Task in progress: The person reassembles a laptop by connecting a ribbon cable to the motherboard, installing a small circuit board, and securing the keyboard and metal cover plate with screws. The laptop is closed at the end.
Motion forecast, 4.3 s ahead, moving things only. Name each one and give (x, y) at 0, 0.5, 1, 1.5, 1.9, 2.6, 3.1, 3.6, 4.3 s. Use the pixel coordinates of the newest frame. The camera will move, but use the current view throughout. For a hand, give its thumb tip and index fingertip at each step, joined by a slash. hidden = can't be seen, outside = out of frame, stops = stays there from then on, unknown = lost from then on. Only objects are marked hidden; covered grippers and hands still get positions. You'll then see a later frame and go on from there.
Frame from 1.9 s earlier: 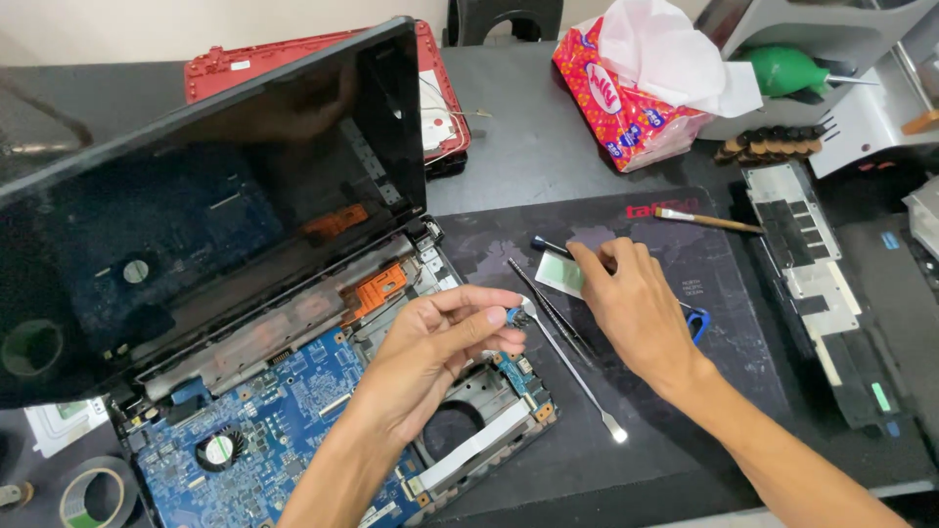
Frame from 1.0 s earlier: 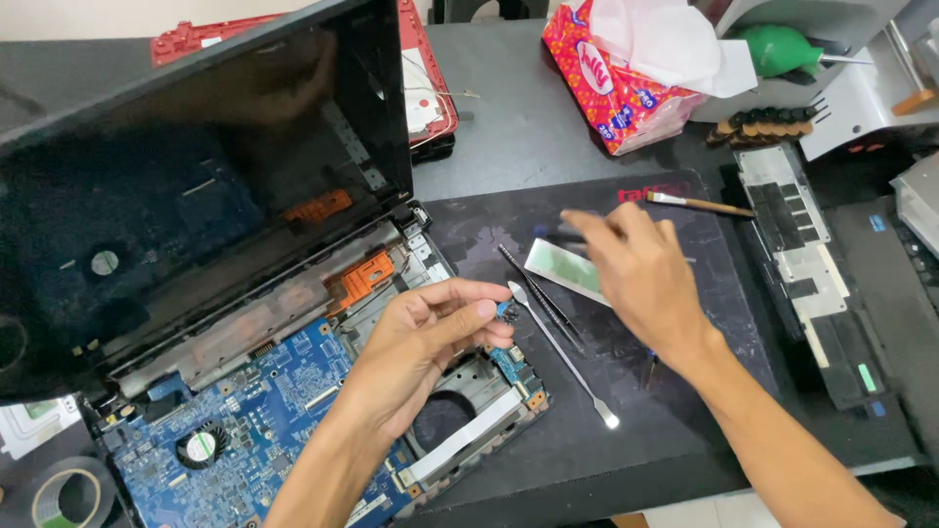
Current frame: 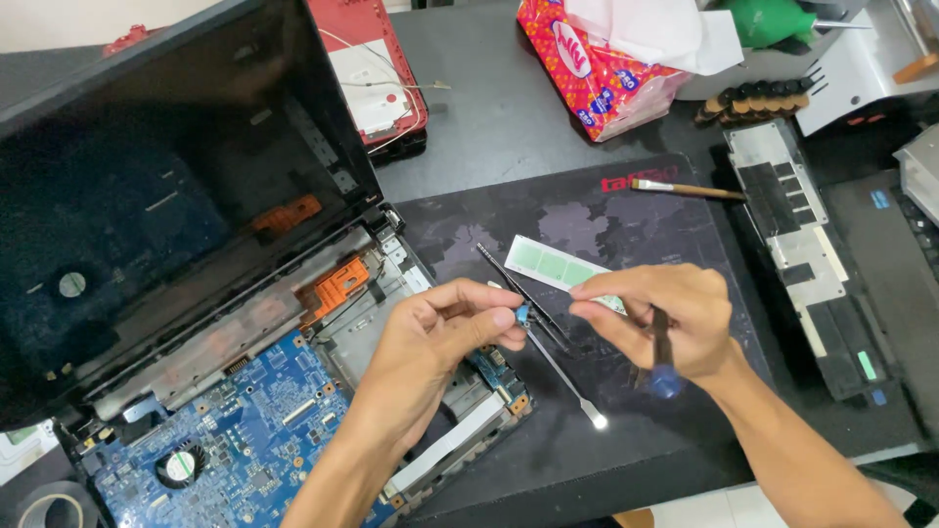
small blue circuit board: (522, 314) (530, 318) (513, 298) (476, 235) (462, 223) (448, 232) stops
black and blue screwdriver: (660, 331) (620, 372) (605, 350) (580, 317) (582, 248) (581, 204) (563, 217) hidden hidden
left hand: (505, 317)/(516, 304) (510, 322)/(520, 309) (500, 303)/(502, 296) (465, 232)/(462, 224) (446, 230)/(449, 214) (391, 361)/(397, 320) (76, 519)/(66, 495) outside outside/(28, 492)
right hand: (581, 305)/(588, 282) (559, 324)/(555, 305) (557, 307)/(556, 294) (550, 301)/(551, 283) (555, 260)/(560, 238) (568, 224)/(568, 204) (524, 245)/(523, 231) outside/(54, 501) (135, 506)/(61, 462)

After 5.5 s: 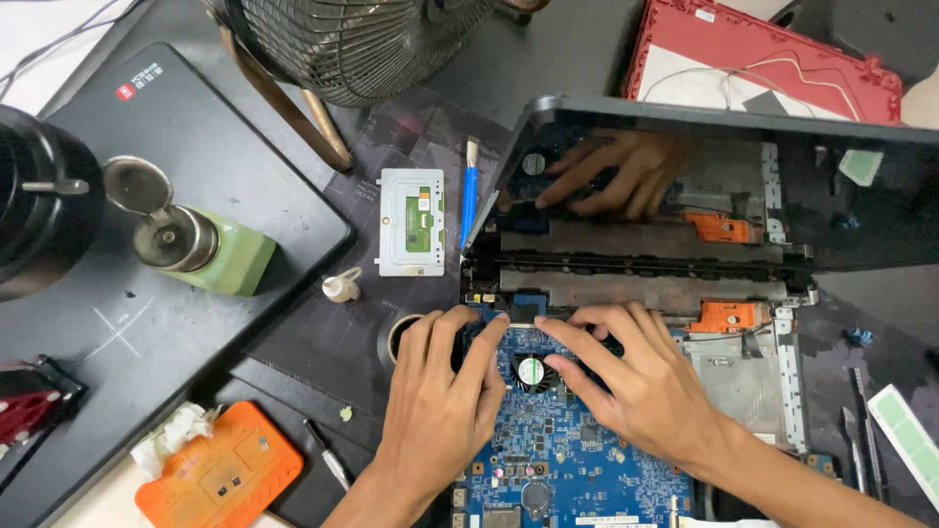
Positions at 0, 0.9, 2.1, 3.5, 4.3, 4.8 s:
display ribbon cable with blue tape: (525, 309) (523, 317) (521, 327) (623, 342) stops
left hand: (493, 365)/(498, 317) (505, 354)/(499, 330) (510, 346)/(500, 330) (652, 449)/(691, 436) outside outside
right hand: (551, 371)/(544, 324) (545, 355)/(544, 328) (533, 352)/(541, 337) outside outside outside

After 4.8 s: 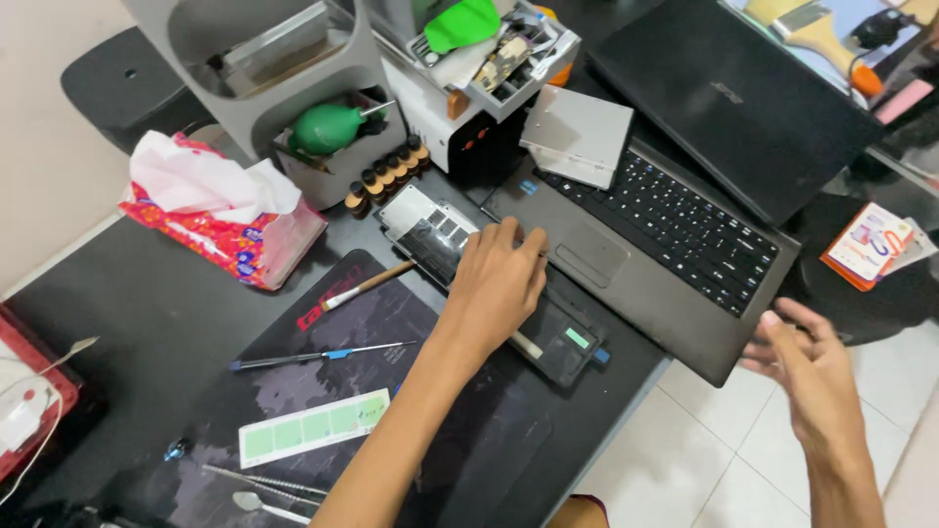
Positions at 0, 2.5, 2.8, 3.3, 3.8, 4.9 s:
metal pry tool: (286, 515) (286, 515) (286, 515) (286, 515) (286, 515) (335, 523)
gray laptop palmrest cover: (624, 257) (531, 499) outside outside outside outside
black laptop keyboard with silver back: (663, 223) (526, 399) outside outside outside outside
left hand: (544, 260)/(538, 245) outside outside outside outside outside
right hand: (775, 321)/(797, 304) (715, 331)/(702, 328) (491, 488)/(478, 465) (387, 488)/(382, 470) (382, 456)/(371, 446) outside/(372, 498)

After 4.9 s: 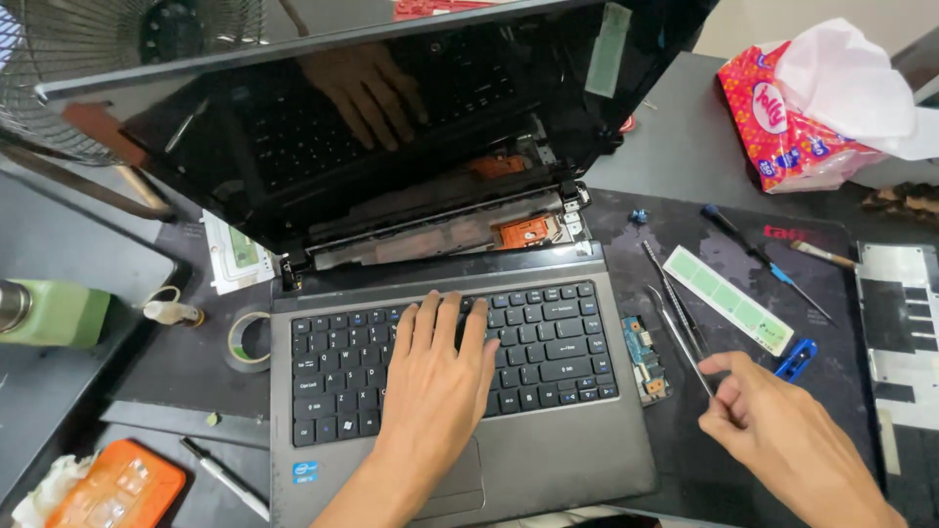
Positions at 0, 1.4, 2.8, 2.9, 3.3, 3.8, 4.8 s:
metal pry tool: (690, 358) (590, 358) (615, 296) (612, 300) (591, 367) (559, 375) (607, 195)
left hand: (493, 345)/(476, 302) (498, 344)/(482, 293) (503, 342)/(478, 294) (503, 341)/(478, 292) (503, 341)/(478, 292) (502, 341)/(479, 292) (508, 331)/(479, 293)
right hand: (703, 416)/(714, 375) (546, 328)/(540, 307) (554, 299)/(550, 290) (549, 302)/(547, 293) (553, 330)/(539, 314) (551, 336)/(537, 323) (564, 244)/(557, 243)

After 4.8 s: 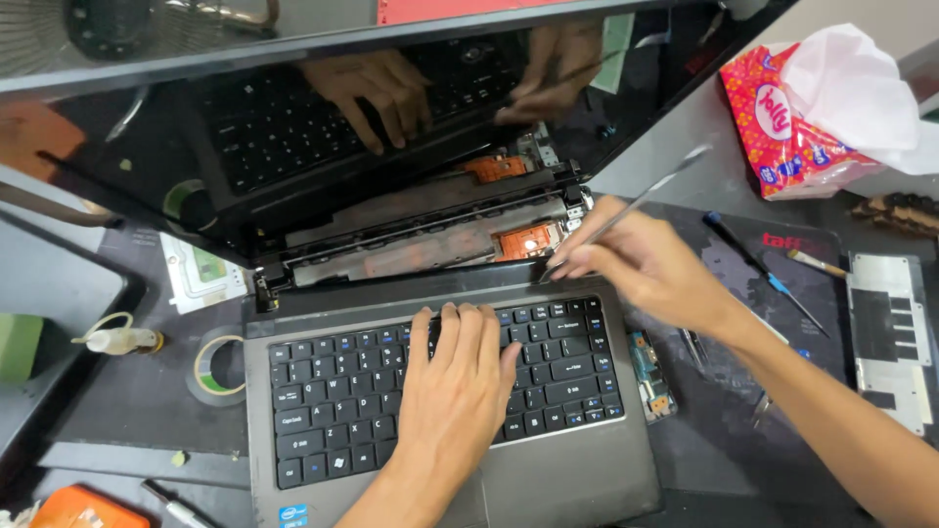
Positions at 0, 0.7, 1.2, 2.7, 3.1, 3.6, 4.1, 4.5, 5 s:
metal pry tool: (628, 210) (691, 276) (675, 298) (207, 309) (145, 382) (183, 395) (169, 437) (175, 440) (220, 409)
black laptop keyboard with silver back: (445, 390) (445, 390) (453, 396) (433, 413) (437, 405) (439, 404) (444, 411) stops
left hand: (515, 352)/(483, 311) (519, 341)/(477, 317) (529, 354)/(508, 301) (228, 370)/(246, 341) (208, 377)/(208, 354) (207, 373)/(211, 347) (170, 384)/(184, 351) (182, 414)/(200, 394) (216, 411)/(234, 386)
right hand: (576, 258)/(568, 257) (637, 303)/(637, 291) (591, 325)/(576, 316) (483, 355)/(499, 322) (497, 349)/(503, 320) (501, 343)/(505, 319) (498, 345)/(508, 326) stops

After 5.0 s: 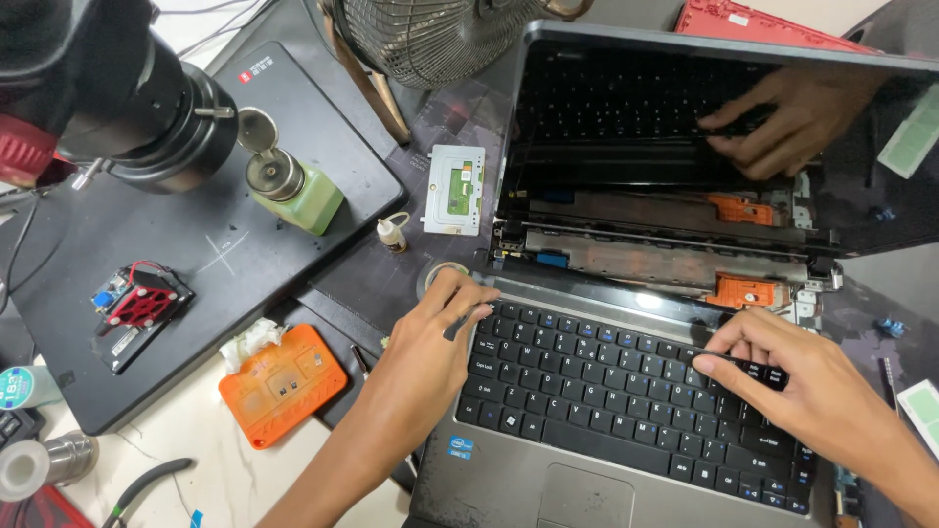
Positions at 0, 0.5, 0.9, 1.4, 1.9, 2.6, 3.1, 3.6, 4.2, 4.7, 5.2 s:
metal pry tool: (467, 312) (490, 312) (486, 283) (460, 257) (681, 390) outside (889, 510) stops
gray laptop palmrest cover: (609, 472) (609, 472) (609, 472) (609, 472) (609, 472) (609, 472) (609, 472) (609, 472) (639, 412) (692, 458) (647, 455)
black laptop keyboard with silver back: (637, 402) (645, 383) (637, 397) (652, 422) (713, 527) (731, 507) (717, 517) outside outside outside outside
left hand: (482, 313)/(495, 299) (473, 327)/(498, 296) (489, 306)/(492, 291) (479, 286)/(487, 243) (668, 434)/(699, 409) outside/(711, 439) outside/(692, 448) outside/(851, 523) outside/(844, 512) (646, 445)/(649, 380) (489, 405)/(475, 340)
right hand: (705, 369)/(716, 360) (713, 359)/(729, 355) (702, 371)/(716, 350) (777, 442)/(782, 414) outside outside outside/(875, 476) outside outside outside (835, 479)/(879, 419)

